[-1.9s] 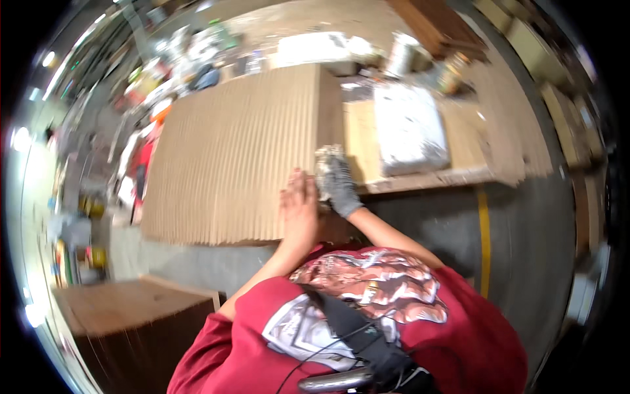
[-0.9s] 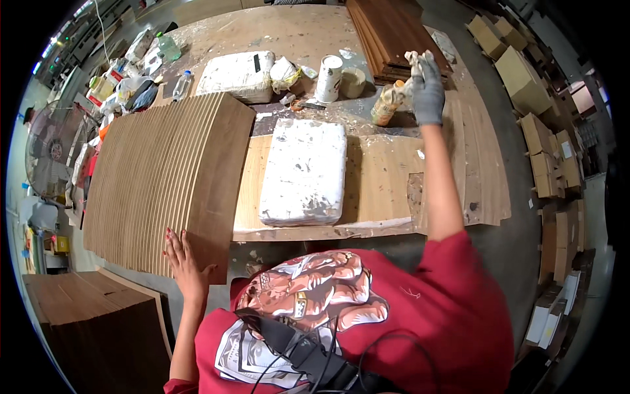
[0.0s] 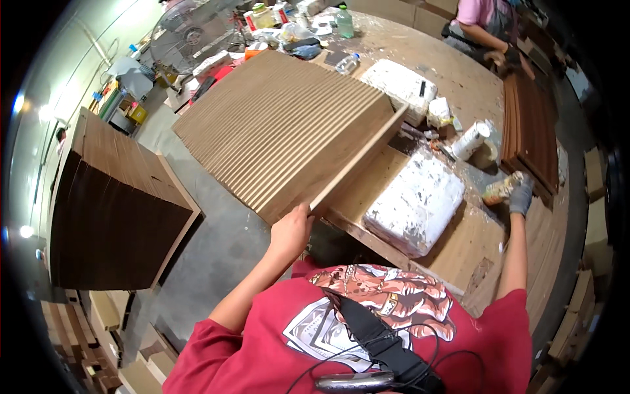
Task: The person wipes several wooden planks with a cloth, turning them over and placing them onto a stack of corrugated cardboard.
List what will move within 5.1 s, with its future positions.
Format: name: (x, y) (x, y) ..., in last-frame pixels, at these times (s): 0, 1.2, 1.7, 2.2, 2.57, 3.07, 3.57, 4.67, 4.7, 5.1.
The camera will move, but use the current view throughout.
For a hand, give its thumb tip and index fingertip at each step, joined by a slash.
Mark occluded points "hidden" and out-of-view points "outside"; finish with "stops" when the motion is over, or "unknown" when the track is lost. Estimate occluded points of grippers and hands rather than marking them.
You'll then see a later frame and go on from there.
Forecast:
stained white cloth: (520, 181) (547, 243) (515, 177) (530, 166) (388, 188) (487, 151) (422, 186) (358, 226) (370, 231) (418, 255)
plastic bottle with orange cap: (501, 189) (560, 213) (503, 190) stops
light brown wooden plank: (357, 164) (361, 162) (357, 169) (406, 186) (438, 185) (400, 190) (382, 199) (362, 194) (365, 200) (380, 231)
left hand: (311, 220)/(305, 209) (303, 217)/(297, 213) (287, 220)/(276, 223) (315, 227)/(316, 217) (333, 224)/(333, 211) (311, 220)/(317, 207) (312, 221)/(317, 210) (282, 217)/(288, 209) (280, 222)/(287, 212) (295, 259)/(311, 266)
right hand: (518, 178)/(520, 172) (550, 214)/(550, 207) (519, 176)/(523, 173) (533, 163)/(537, 156) (388, 199)/(389, 183) (494, 150)/(496, 145) (421, 183)/(423, 167) (376, 222)/(378, 215) (382, 224)/(384, 218) (428, 244)/(425, 244)

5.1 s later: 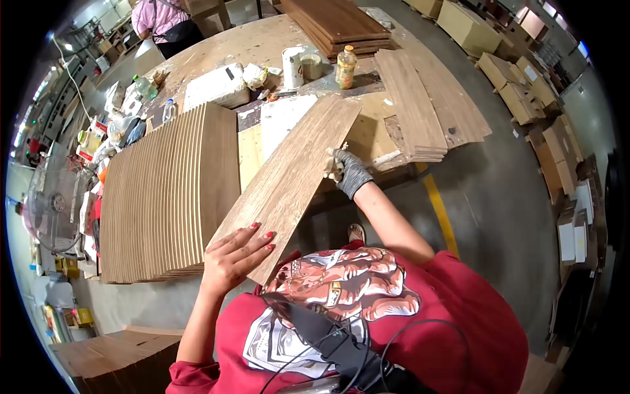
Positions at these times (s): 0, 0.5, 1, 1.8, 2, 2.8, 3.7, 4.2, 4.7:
stained white cloth: (334, 164) (417, 107) (429, 107) (455, 128) (449, 144) (447, 143) (210, 239) (219, 132) (224, 113)
light brown wooden plank: (290, 180) (382, 115) (413, 124) (417, 103) (418, 105) (411, 94) stops
left hand: (255, 254)/(269, 244) (340, 194)/(362, 141) (403, 151)/(398, 158) (408, 135)/(399, 145) (414, 132)/(391, 130) (391, 143)/(389, 157) (233, 253)/(204, 251) stops
right hand: (330, 151)/(329, 153) (418, 89)/(419, 92) (429, 96)/(426, 97) (459, 124)/(460, 121) (451, 140)/(451, 136) (453, 134)/(449, 126) (214, 229)/(206, 226) (212, 131)/(208, 129) (213, 105)/(208, 104)

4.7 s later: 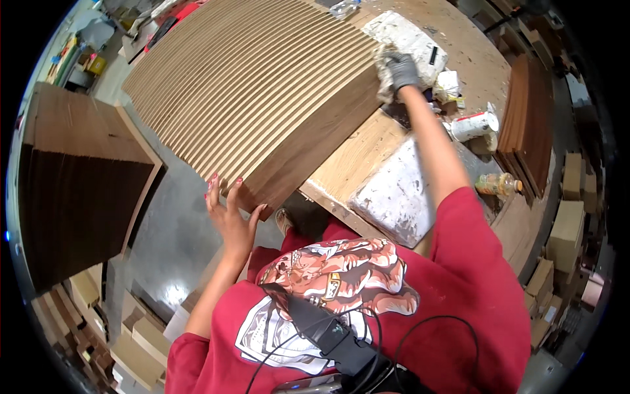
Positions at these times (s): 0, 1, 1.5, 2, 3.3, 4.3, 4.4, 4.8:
stained white cloth: (385, 74) (309, 188) (393, 114) (364, 166) (490, 260) (485, 256) (480, 248) (480, 237)
light brown wooden plank: (318, 140) (347, 157) (335, 168) (346, 156) (487, 234) (479, 234) stops
left hand: (262, 206)/(238, 182) (299, 246)/(307, 226) (295, 243)/(305, 224) (286, 228)/(302, 206) (346, 253)/(367, 246) (384, 248)/(398, 244) (396, 240)/(407, 234) (454, 207)/(452, 205)
right hand: (385, 56)/(382, 50) (316, 197)/(311, 187) (395, 112)/(398, 107) (381, 156)/(374, 145) (497, 259)/(506, 254) (489, 257)/(497, 252) (482, 252)/(486, 245) (483, 237)/(488, 230)

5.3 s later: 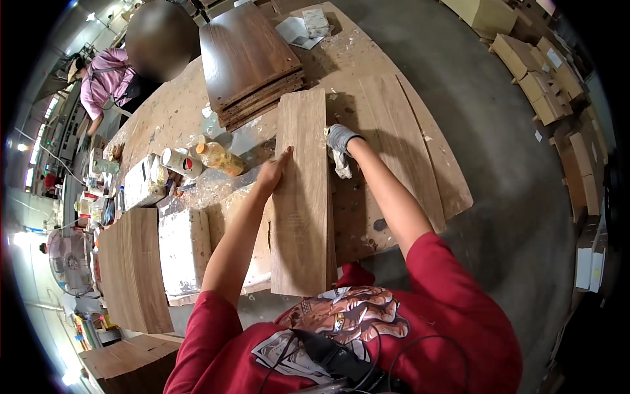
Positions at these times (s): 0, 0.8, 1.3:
stained white cloth: (339, 158) (344, 256) (353, 226)
left hand: (283, 152)/(285, 165) (273, 244)/(274, 269) (273, 222)/(273, 239)
right hand: (325, 142)/(326, 141) (332, 243)/(336, 242) (336, 212)/(342, 214)

